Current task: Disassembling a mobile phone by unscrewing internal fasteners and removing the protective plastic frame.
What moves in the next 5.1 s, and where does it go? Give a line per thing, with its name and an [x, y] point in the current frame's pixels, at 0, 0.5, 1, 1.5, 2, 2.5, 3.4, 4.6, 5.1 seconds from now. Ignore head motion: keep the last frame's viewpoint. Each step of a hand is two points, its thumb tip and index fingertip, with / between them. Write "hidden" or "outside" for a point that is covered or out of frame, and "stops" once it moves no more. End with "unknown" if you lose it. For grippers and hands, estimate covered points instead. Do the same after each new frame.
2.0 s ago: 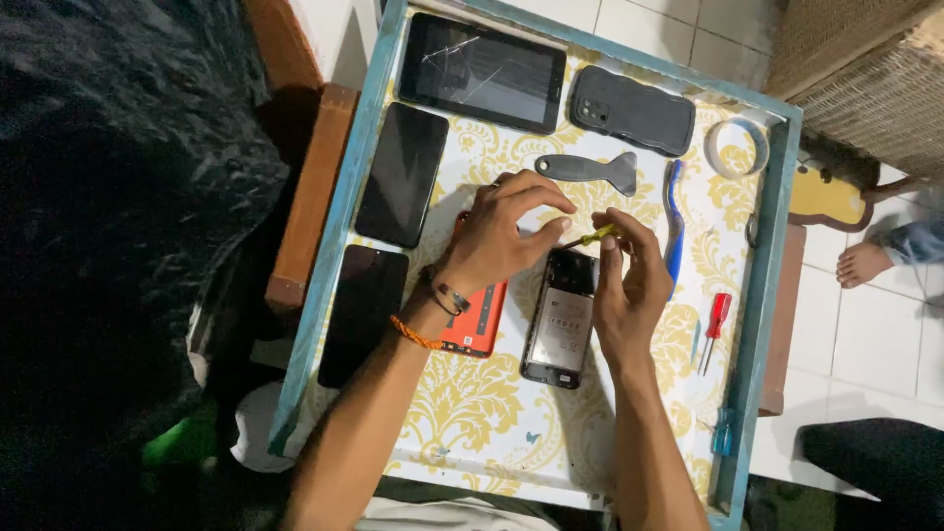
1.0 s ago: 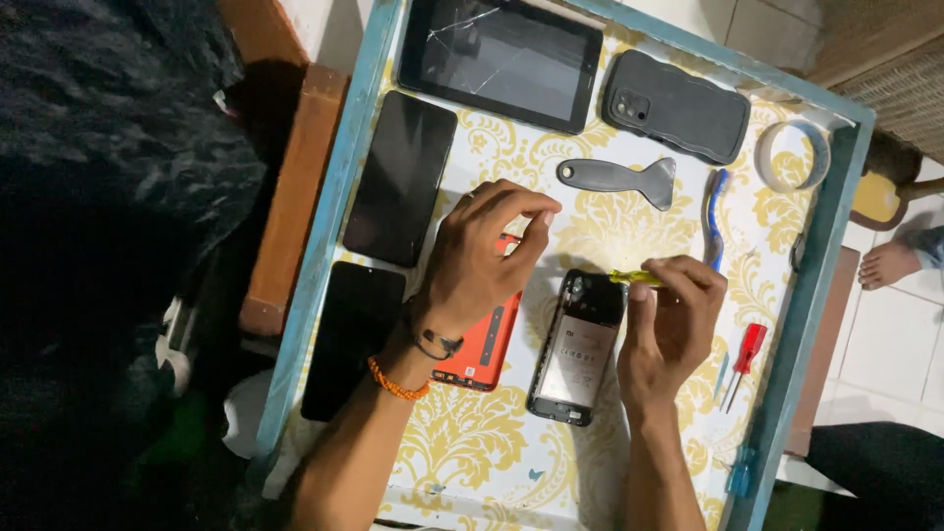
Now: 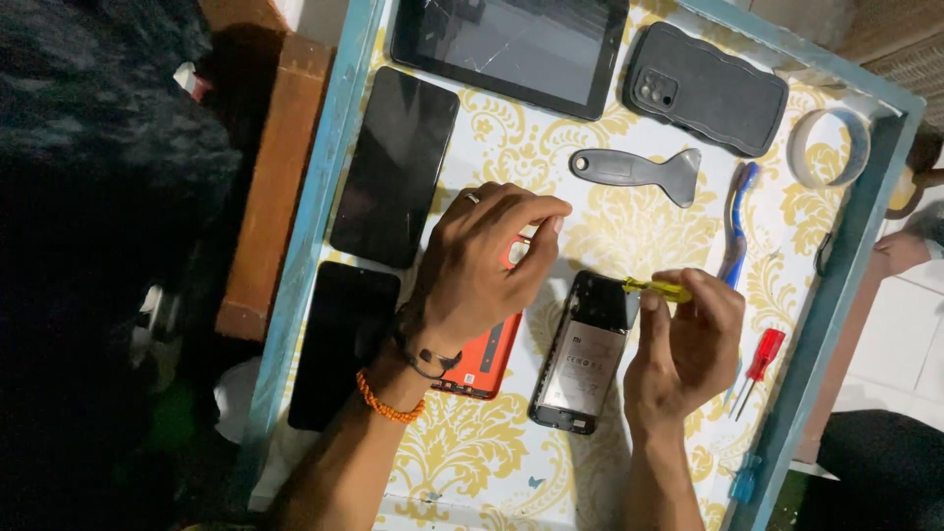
yellow-handled screwdriver: [653, 288] [652, 287] [643, 295] [649, 298] [669, 302] [730, 332] outside [648, 308] [767, 323]
left hand: [553, 214]/[570, 212] [552, 221]/[572, 218] [552, 230]/[572, 232] [556, 237]/[573, 239] [573, 265]/[594, 257] [598, 307]/[597, 310] [664, 391]/[676, 383] [540, 309]/[552, 279] [547, 291]/[566, 273]
right hand: [649, 288]/[688, 265] [662, 290]/[683, 260] [636, 288]/[669, 274] [640, 291]/[679, 264] [672, 302]/[712, 278] [753, 337]/[815, 320] outside [646, 308]/[680, 283] [808, 320]/[857, 313]

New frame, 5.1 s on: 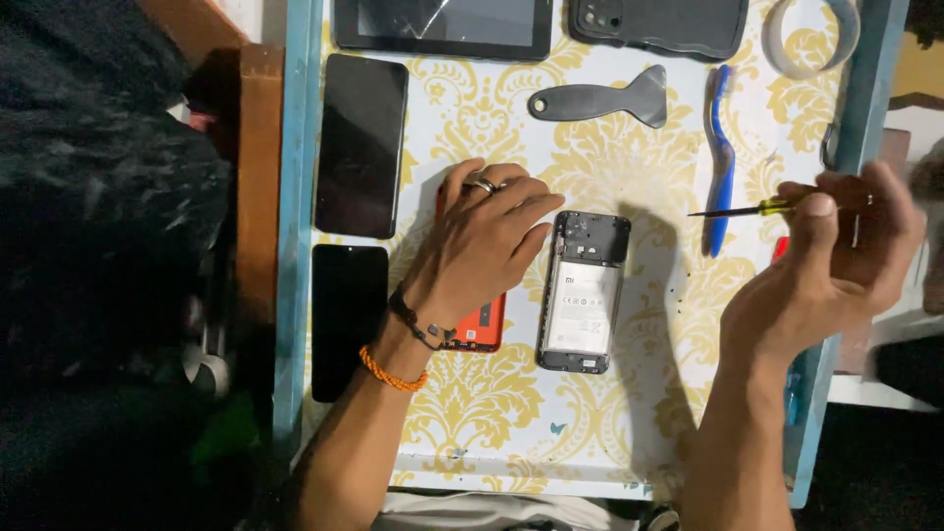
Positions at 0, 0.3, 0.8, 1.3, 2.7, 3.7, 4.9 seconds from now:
yellow-handled screwdriver: [774, 207] [798, 206] [798, 223] [781, 219] [698, 238] [703, 359] [714, 360]
black plastic motherboard cover: [593, 239] [593, 239] [595, 240] [599, 239] [623, 218] [675, 300] [689, 323]
left hand: [544, 226]/[559, 204] [569, 243]/[578, 207] [572, 239]/[582, 213] [576, 238]/[595, 218] [576, 214]/[605, 202] [656, 302]/[650, 292] [674, 323]/[672, 309]
right hand: [818, 193]/[866, 170] [855, 198]/[911, 166] [853, 209]/[908, 176] [828, 198]/[872, 160] [646, 225]/[647, 209] [705, 300]/[711, 292] [728, 326]/[723, 301]

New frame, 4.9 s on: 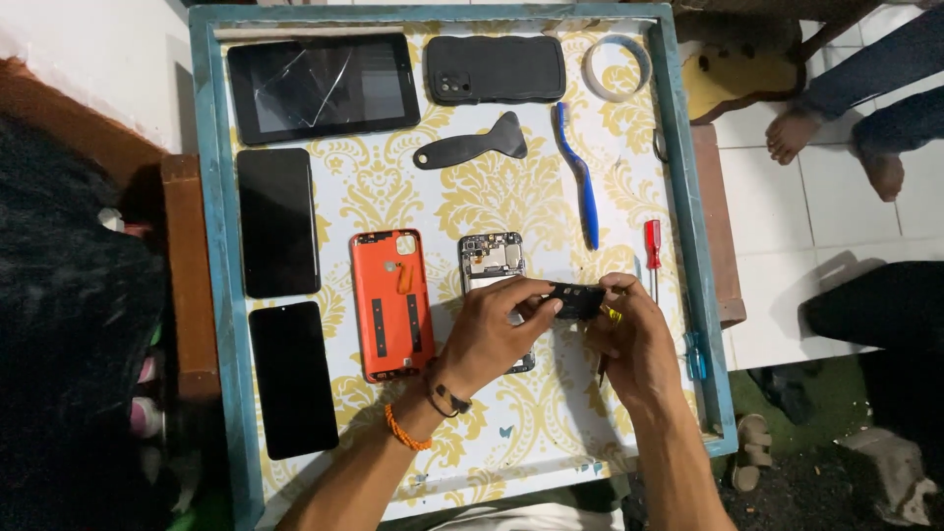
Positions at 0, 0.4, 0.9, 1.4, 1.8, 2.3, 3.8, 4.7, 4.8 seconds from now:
yellow-handled screwdriver: [609, 327] [604, 351] [602, 351] [599, 354] [597, 355] [595, 355] [604, 367] [622, 368] [625, 372]
black plastic motherboard cover: [577, 301] [575, 303] [574, 302] [577, 303] [575, 304] [576, 303] [580, 312] [580, 321] [580, 321]
left hand: [558, 301]/[556, 291] [562, 302]/[561, 292] [561, 304]/[561, 293] [560, 306]/[561, 293] [561, 307]/[564, 294] [564, 309]/[564, 300] [568, 319]/[568, 310] stops
right hand: [608, 295]/[603, 277] [586, 300]/[588, 295] [586, 298]/[589, 299] [585, 299]/[593, 301] [587, 299]/[592, 303] [588, 296]/[594, 298] [596, 311]/[601, 309] [598, 315]/[592, 312] [604, 317]/[597, 317]

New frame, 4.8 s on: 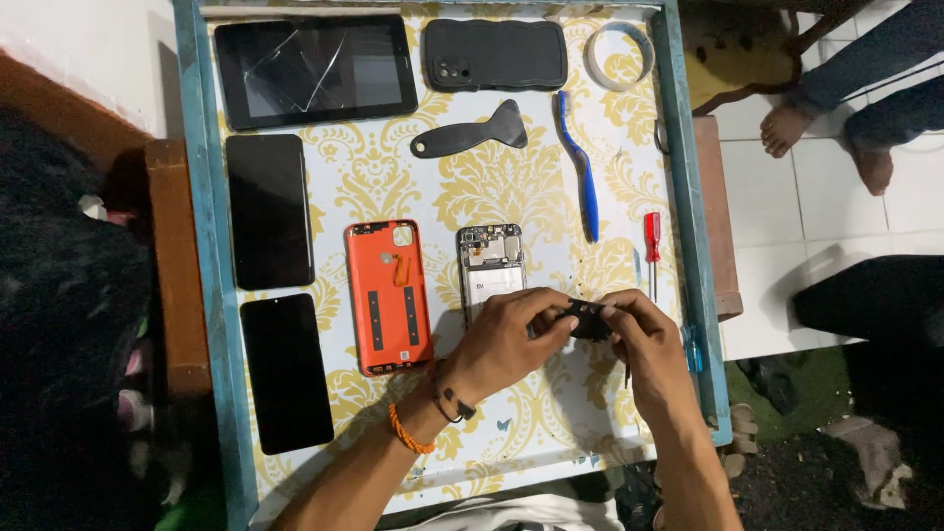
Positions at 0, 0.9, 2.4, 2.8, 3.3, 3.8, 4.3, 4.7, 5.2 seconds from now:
yellow-handled screwdriver: [627, 367] [633, 391] [652, 396] [651, 396] [642, 348] [611, 344] [599, 362] [571, 362] [554, 358]
black plastic motherboard cover: [588, 320] [590, 315] [365, 170] [348, 197] stops
left hand: [569, 317]/[571, 308] [557, 328]/[569, 313] [360, 198]/[363, 129] [349, 266]/[365, 244] [449, 329]/[455, 290] [488, 370]/[497, 324] [487, 370]/[494, 324] stops
right hand: [607, 312]/[600, 312] [625, 322]/[617, 314] [655, 334]/[643, 319] [659, 332]/[648, 313] [675, 331]/[646, 314] [631, 345]/[627, 317] [619, 362]/[612, 342] [571, 362]/[573, 344] [534, 366]/[540, 344]

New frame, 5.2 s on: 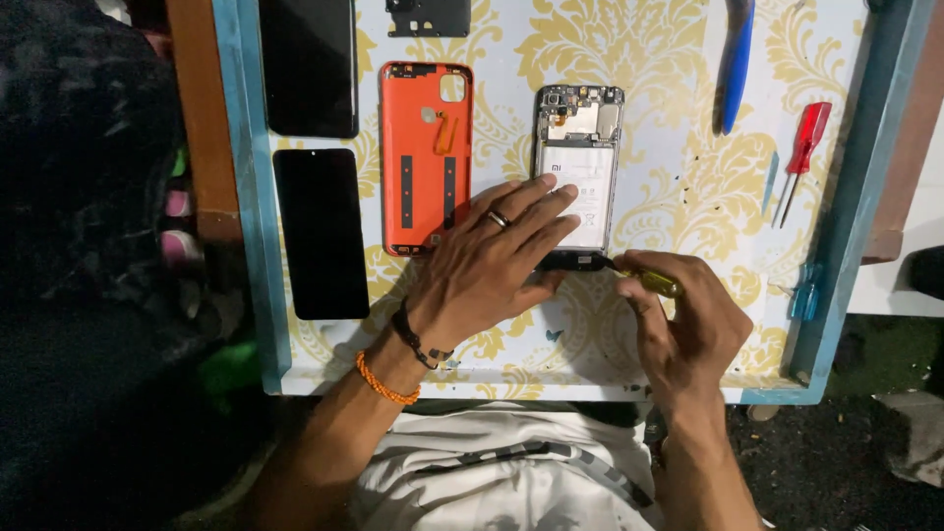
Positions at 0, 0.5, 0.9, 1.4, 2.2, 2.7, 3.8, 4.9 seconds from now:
yellow-handled screwdriver: [643, 277] [630, 232] [631, 240] [622, 241] [636, 240] [629, 242] [642, 234] [638, 234]
left hand: [555, 275]/[575, 217] [546, 249]/[560, 191] [551, 249]/[565, 193] [551, 246]/[567, 192] [553, 246]/[565, 193] [556, 247]/[574, 194] [615, 235]/[619, 228] [615, 242]/[623, 225]
right hand: [616, 281]/[631, 257] [594, 242]/[611, 220] [612, 252]/[615, 219] [632, 262]/[624, 236] [638, 238]/[642, 230] [646, 270]/[631, 239] [636, 253]/[646, 207] [643, 243]/[654, 206]

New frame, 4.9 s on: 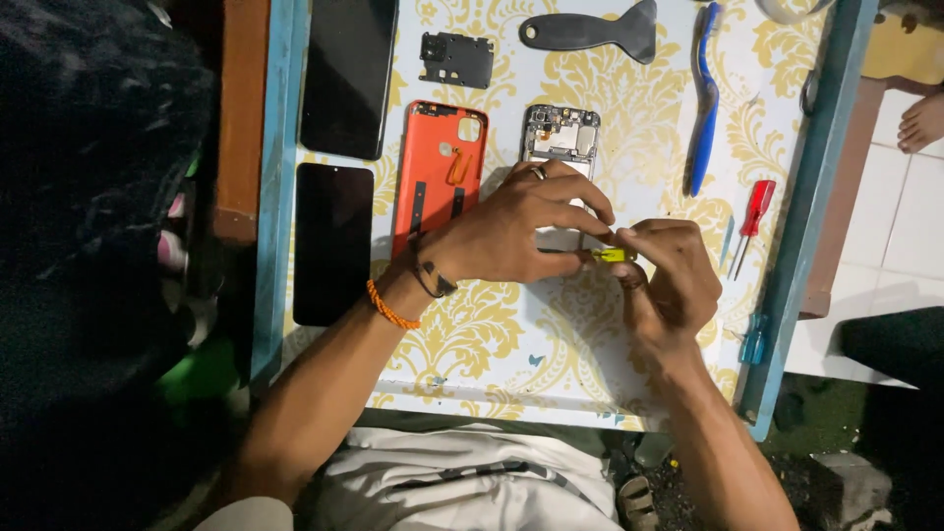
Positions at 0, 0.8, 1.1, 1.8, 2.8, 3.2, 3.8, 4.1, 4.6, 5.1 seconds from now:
right hand: [613, 263]/[623, 232] [608, 264]/[618, 224] [621, 257]/[611, 234] [618, 261]/[631, 219] [624, 259]/[609, 221] [598, 268]/[604, 225] [607, 270]/[605, 238] [617, 267]/[613, 234] stops

